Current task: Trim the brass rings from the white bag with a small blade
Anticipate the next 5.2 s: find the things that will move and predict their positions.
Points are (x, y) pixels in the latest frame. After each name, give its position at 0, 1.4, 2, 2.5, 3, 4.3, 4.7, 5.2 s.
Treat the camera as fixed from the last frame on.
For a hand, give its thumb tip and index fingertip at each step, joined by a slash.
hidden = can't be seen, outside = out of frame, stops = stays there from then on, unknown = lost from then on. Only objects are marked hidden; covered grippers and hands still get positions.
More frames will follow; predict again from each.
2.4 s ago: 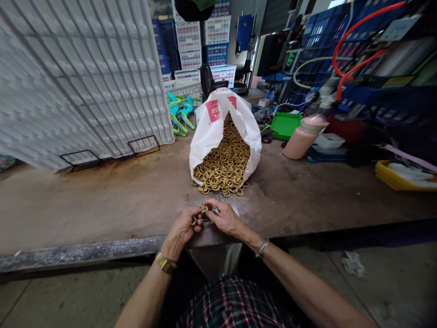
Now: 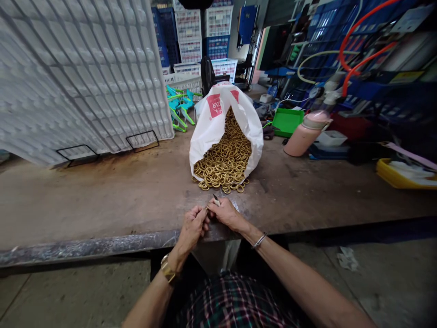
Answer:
small blade with white handle: (216, 200) (207, 213) (214, 200) (213, 206) (218, 203) (215, 204) stops
left hand: (209, 208)/(210, 215) (204, 209)/(203, 216) (200, 213)/(199, 219) (199, 210)/(199, 218) (201, 211)/(197, 217) (204, 214)/(204, 218) stops
right hand: (208, 205)/(211, 213) (212, 216)/(207, 211) (215, 204)/(211, 205) (206, 211)/(204, 214) (208, 205)/(206, 208) (205, 208)/(206, 212) stops

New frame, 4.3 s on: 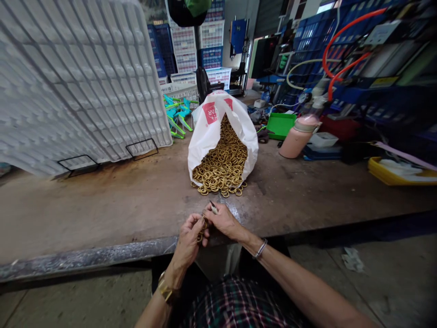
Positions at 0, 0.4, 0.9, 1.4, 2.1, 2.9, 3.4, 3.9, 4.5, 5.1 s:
small blade with white handle: (214, 208) (213, 206) (213, 206) (211, 209) (208, 223) (212, 212) (212, 215) (212, 212) (217, 210) (217, 210)
right hand: (204, 212)/(206, 216) (204, 212)/(206, 218) (204, 211)/(205, 217) (203, 212)/(204, 218) (212, 223)/(207, 219) (203, 217)/(205, 226) (205, 216)/(205, 221) (204, 213)/(209, 220) (209, 213)/(209, 218) (210, 212)/(211, 218)

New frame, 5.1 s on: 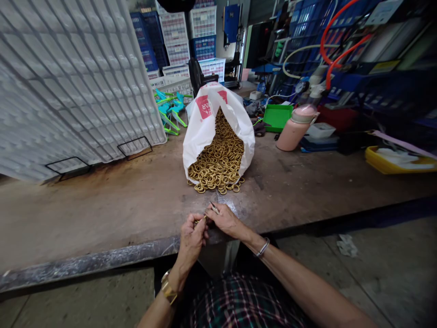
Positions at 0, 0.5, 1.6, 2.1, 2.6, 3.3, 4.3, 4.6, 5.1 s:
small blade with white handle: (214, 209) (215, 207) (211, 203) (198, 194) (210, 193) (222, 203) (215, 214) (209, 224) (208, 205)
brass ring: (205, 216) (206, 216) (214, 243) hidden hidden hidden hidden hidden hidden
brass ring: hidden hidden hidden hidden hidden (211, 218) (206, 221) (203, 221) (207, 228)
left hand: (207, 217)/(205, 221) (207, 217)/(206, 221) (213, 243)/(212, 250) (209, 238)/(212, 241) (218, 251)/(220, 251) (209, 223)/(211, 214) (205, 221)/(207, 226) (204, 221)/(206, 228) (203, 230)/(208, 236)
right hand: (207, 211)/(208, 217) (208, 210)/(208, 217) (218, 205)/(213, 203) (204, 196)/(200, 188) (206, 194)/(206, 196) (213, 213)/(213, 210) (210, 215)/(208, 220) (212, 226)/(207, 223) (212, 209)/(209, 206)

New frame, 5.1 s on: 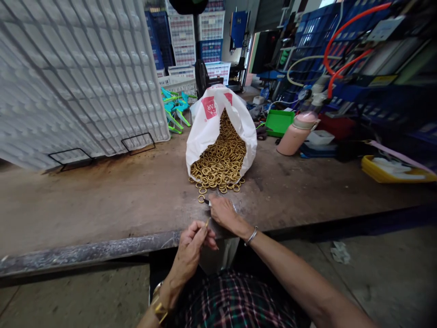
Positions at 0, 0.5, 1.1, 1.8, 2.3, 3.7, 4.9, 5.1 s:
small blade with white handle: (208, 202) (203, 198) (211, 206) (209, 209) (209, 208) (202, 196) (213, 198) (212, 198)
brass ring: (208, 222) (194, 227) hidden hidden hidden hidden hidden hidden
brass ring: (201, 199) (196, 201) (190, 219) (195, 219) (191, 220) hidden hidden hidden
brass ring: (202, 190) (202, 190) (202, 190) (202, 190) (202, 190) hidden (203, 206) (203, 208)
left hand: (204, 224)/(208, 231) (193, 219)/(192, 218) (199, 215)/(199, 222) (200, 216)/(201, 224) (199, 218)/(201, 224) (190, 217)/(191, 218) (204, 205)/(205, 209) (204, 206)/(205, 213)
right hand: (212, 207)/(209, 203) (206, 200)/(204, 196) (203, 207)/(204, 213) (201, 213)/(203, 219) (200, 211)/(201, 220) (208, 197)/(204, 194) (204, 199)/(206, 209) (203, 202)/(206, 207)

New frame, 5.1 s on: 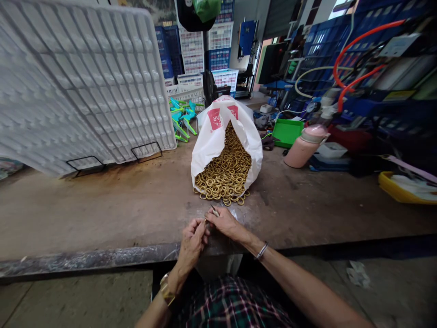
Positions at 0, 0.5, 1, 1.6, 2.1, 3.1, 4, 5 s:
small blade with white handle: (215, 211) (214, 216) (213, 213) (209, 225) (207, 211) (205, 234) (210, 216) (205, 226)
left hand: (207, 220)/(208, 227) (207, 223)/(207, 230) (206, 223)/(206, 229) (203, 222)/(204, 230) (204, 226)/(205, 235) (198, 221)/(198, 227) (200, 223)/(202, 229) (197, 223)/(198, 231)
right hand: (207, 215)/(210, 221) (207, 217)/(209, 224) (206, 216)/(207, 222) (213, 228)/(206, 226) (214, 215)/(209, 212) (209, 235)/(200, 231) (203, 218)/(204, 225) (209, 230)/(203, 225)

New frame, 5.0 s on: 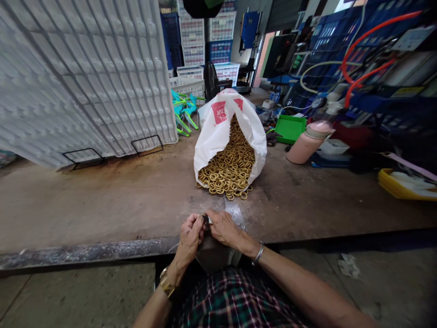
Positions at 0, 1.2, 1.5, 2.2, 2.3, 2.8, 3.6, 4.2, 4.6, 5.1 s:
small blade with white handle: (208, 220) (194, 198) (195, 196) (203, 204) (205, 206) (212, 215) (218, 213) (214, 225) (210, 222) (214, 187)
bunch of brass rings: hidden (187, 237) (181, 237) (185, 236) (186, 236) (194, 237) (207, 237) (203, 239) (199, 240) (195, 242)
brass ring: (203, 217) (191, 222) hidden hidden hidden hidden hidden hidden hidden hidden
brass ring: hidden hidden hidden (201, 209) (200, 211) (204, 221) (209, 218) (212, 220) (207, 222) hidden
left hand: (202, 216)/(202, 224) (189, 218)/(192, 225) (186, 222)/(186, 219) (188, 218)/(187, 221) (191, 217)/(189, 217) (204, 221)/(205, 227) (210, 219)/(208, 225) (211, 220)/(209, 226) (208, 225)/(207, 233) (200, 224)/(200, 227)
right hand: (213, 224)/(206, 219) (200, 200)/(198, 189) (201, 198)/(198, 195) (205, 207)/(203, 205) (204, 208)/(202, 207) (204, 217)/(207, 221) (212, 214)/(210, 218) (219, 227)/(211, 224) (218, 225)/(211, 221) (215, 190)/(215, 184)

